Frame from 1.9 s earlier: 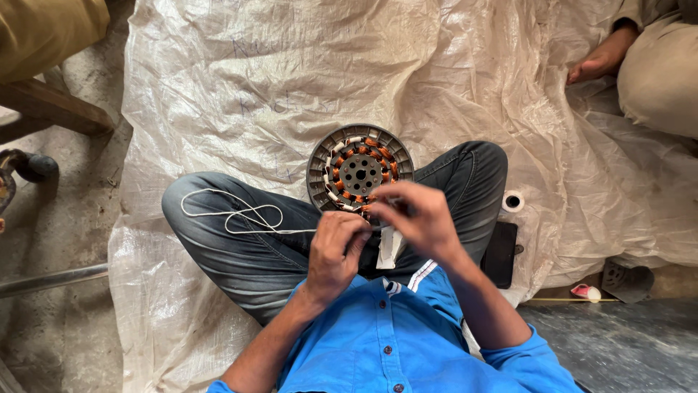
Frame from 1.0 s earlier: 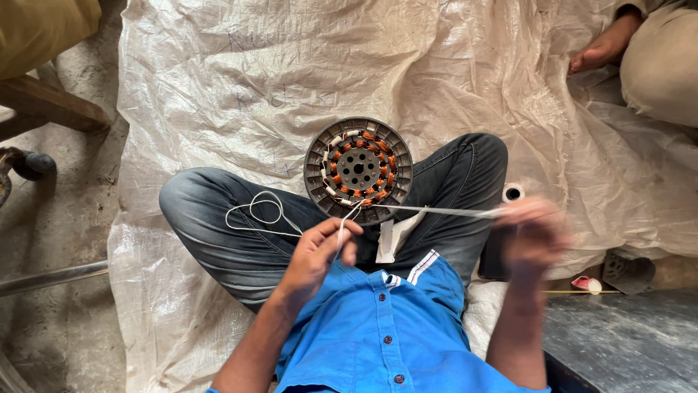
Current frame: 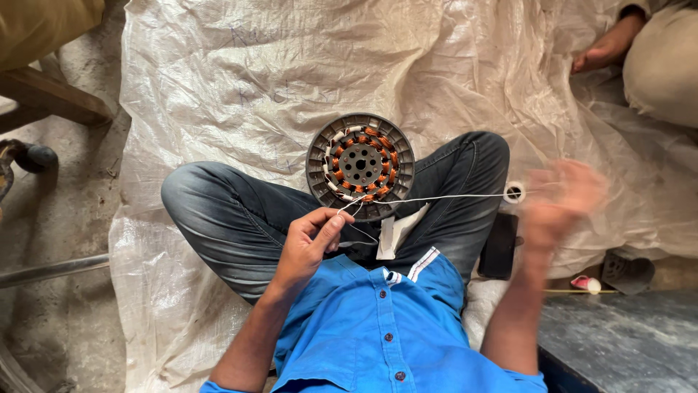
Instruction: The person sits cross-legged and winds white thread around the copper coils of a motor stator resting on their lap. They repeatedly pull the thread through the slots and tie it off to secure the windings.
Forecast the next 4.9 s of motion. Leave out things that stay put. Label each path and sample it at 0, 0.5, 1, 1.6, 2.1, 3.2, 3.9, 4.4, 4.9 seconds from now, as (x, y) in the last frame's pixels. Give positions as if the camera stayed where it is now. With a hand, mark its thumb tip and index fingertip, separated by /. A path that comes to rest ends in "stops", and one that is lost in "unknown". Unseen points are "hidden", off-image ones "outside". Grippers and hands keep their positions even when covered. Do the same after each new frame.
white thread: (436, 198) (444, 191) (431, 197) (372, 180) (361, 140) (366, 166) (387, 257) (373, 244) (364, 247)
left hand: (339, 221)/(351, 224) (333, 219)/(346, 218) (348, 194)/(362, 195) (355, 194)/(352, 183) (354, 200)/(349, 184) (361, 207)/(361, 191) (363, 204)/(366, 188) (359, 200)/(363, 185) (353, 202)/(354, 188)
right hand: (530, 187)/(541, 176) (515, 178)/(519, 185) (371, 222)/(361, 210) (377, 217)/(370, 208) (360, 183)/(359, 176) (377, 174)/(379, 161) (404, 271)/(411, 255) (374, 253)/(376, 242) (368, 250)/(371, 258)

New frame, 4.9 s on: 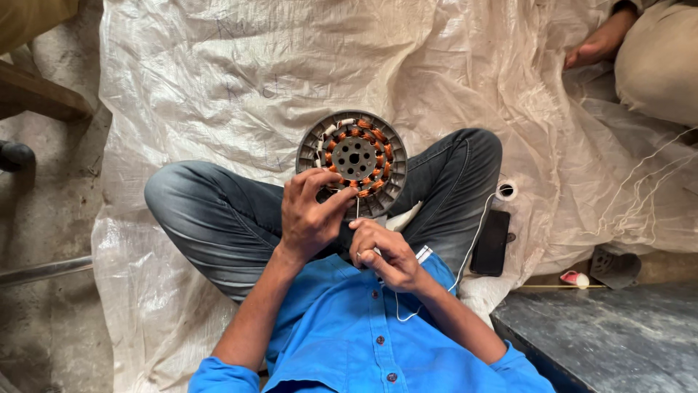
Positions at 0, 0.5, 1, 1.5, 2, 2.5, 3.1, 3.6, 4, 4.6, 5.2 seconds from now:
white thread: (362, 253) (373, 258) (373, 257) (370, 252) (374, 247) (399, 230) (329, 195) (326, 204) (290, 190) (271, 191) (264, 190)
left hand: (351, 206)/(352, 192) (366, 201)/(360, 192) (370, 198)/(363, 192) (369, 190)/(363, 184) (365, 229)/(371, 214) (338, 251)/(336, 234) (207, 201)/(216, 200) (343, 246)/(346, 236) (246, 177)/(207, 153) (354, 279)/(352, 272) (350, 238)/(343, 216)
right hand: (366, 257)/(369, 264) (374, 259)/(378, 265) (373, 256)/(374, 260) (367, 251)/(368, 255) (377, 265)/(382, 257) (481, 224)/(479, 220) (467, 188)/(472, 186) (386, 238)/(392, 229) (412, 209)/(416, 204) (413, 208)/(413, 201) (410, 225)/(404, 219)

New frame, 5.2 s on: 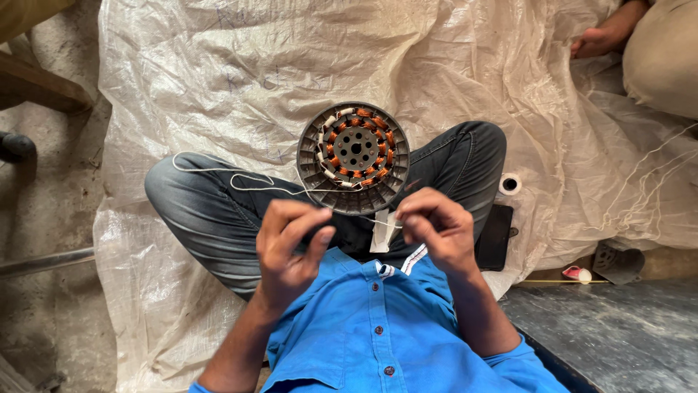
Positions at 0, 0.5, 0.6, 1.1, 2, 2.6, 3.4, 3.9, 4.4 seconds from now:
white thread: (262, 182) (261, 181) (258, 181) (257, 181) (251, 179) (253, 180) (253, 179) (254, 181) (337, 223)
left hand: (349, 231)/(342, 209) (357, 221)/(358, 218) (351, 211)/(358, 212) (368, 217)/(378, 219) (348, 205)/(346, 204) (351, 206)/(348, 206) (360, 195)/(362, 182) (361, 202)/(366, 194) (383, 275)/(390, 265)
right hand: (410, 219)/(403, 212) (382, 230)/(386, 220) (380, 229)/(386, 221) (405, 212)/(409, 208) (381, 162)/(386, 164) (374, 158)/(379, 159) (364, 159)/(367, 152) (365, 173)/(367, 159) (352, 283)/(350, 263)

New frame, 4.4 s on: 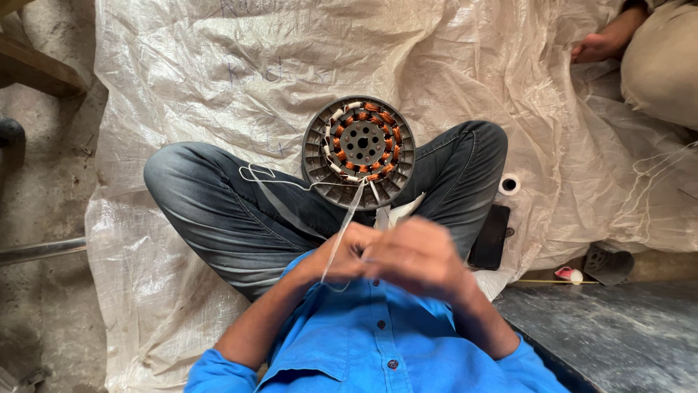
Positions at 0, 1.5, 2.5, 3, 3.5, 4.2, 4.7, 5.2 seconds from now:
white thread: (347, 218) (359, 197) (426, 173) (438, 173) (389, 150) (440, 170) (444, 171) (380, 155)
left hand: (391, 272)/(398, 261) (354, 213)/(366, 213) (332, 201)/(347, 200) (345, 167)/(358, 167) (366, 182)/(362, 170) (363, 184)/(354, 178) (365, 185)/(368, 173) (368, 186)/(371, 171)
right hand: (362, 279)/(362, 259) (394, 192)/(406, 186) (521, 156)/(524, 158) (378, 197)/(373, 189) (380, 194)/(383, 190) (366, 162)/(365, 151) (363, 153)/(367, 142) (387, 202)/(393, 195)

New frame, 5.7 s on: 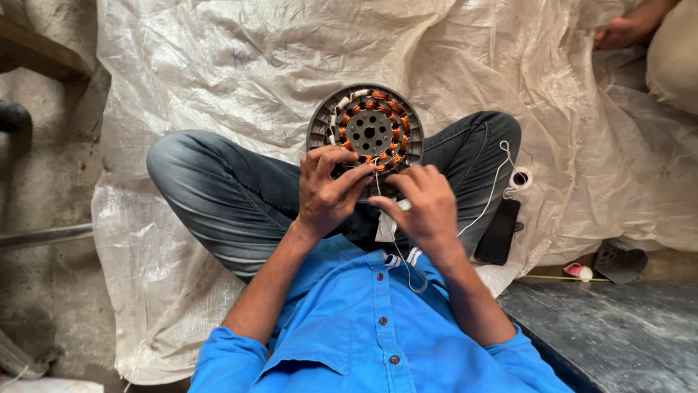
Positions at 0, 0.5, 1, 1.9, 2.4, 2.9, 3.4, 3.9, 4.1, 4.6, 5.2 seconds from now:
white thread: (398, 246) (404, 248) (439, 232) (442, 227) (377, 232) (433, 215) (374, 199) (374, 190) (320, 130) (329, 172) (279, 174)
left hand: (370, 180)/(372, 165) (369, 178)/(369, 165) (371, 173)/(368, 166) (367, 179)/(369, 167) (363, 179)/(365, 164) (374, 247)/(373, 230) (319, 203)/(328, 204) (355, 202)/(360, 186) (200, 113)/(193, 101) (304, 167)/(310, 167) (329, 282)/(344, 260)
right hand: (375, 198)/(391, 184) (387, 228)/(390, 225) (378, 234)/(381, 233) (377, 230)/(379, 232) (371, 249)/(383, 243) (502, 209)/(496, 210) (402, 204)/(405, 196) (393, 187)/(399, 179) (437, 147)/(445, 144) (423, 169)/(426, 160) (444, 151)/(441, 146)

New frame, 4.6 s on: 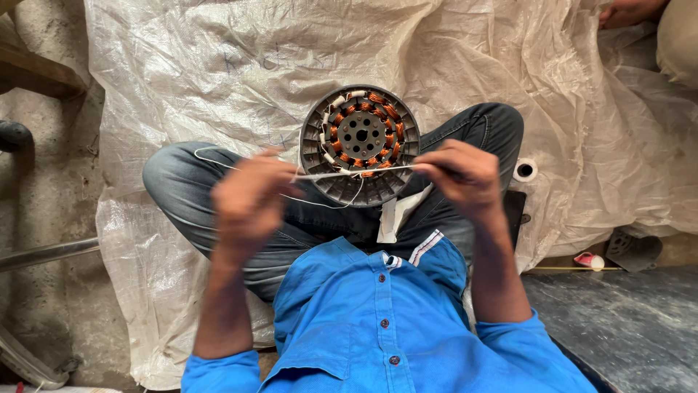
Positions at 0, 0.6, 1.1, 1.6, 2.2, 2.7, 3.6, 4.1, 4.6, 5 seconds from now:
white thread: (316, 177) (265, 182) (261, 182) (263, 175) (263, 176) stops
left hand: (290, 174)/(296, 173) (320, 290)/(335, 266) (353, 205)/(356, 179) (332, 191)/(344, 182) (354, 216)/(359, 204) (364, 220)/(366, 209) (349, 192)/(349, 180) (362, 191)/(351, 182) (357, 188)/(350, 176) (356, 185)/(349, 171)
right hand: (414, 168)/(417, 159) (434, 149)/(431, 144) (397, 221)/(387, 219) (387, 228)/(380, 219) (401, 214)/(395, 202) (381, 211)/(383, 200) (394, 194)/(398, 188) (386, 160)/(391, 159) (373, 142)/(378, 140) (367, 140)/(371, 133)

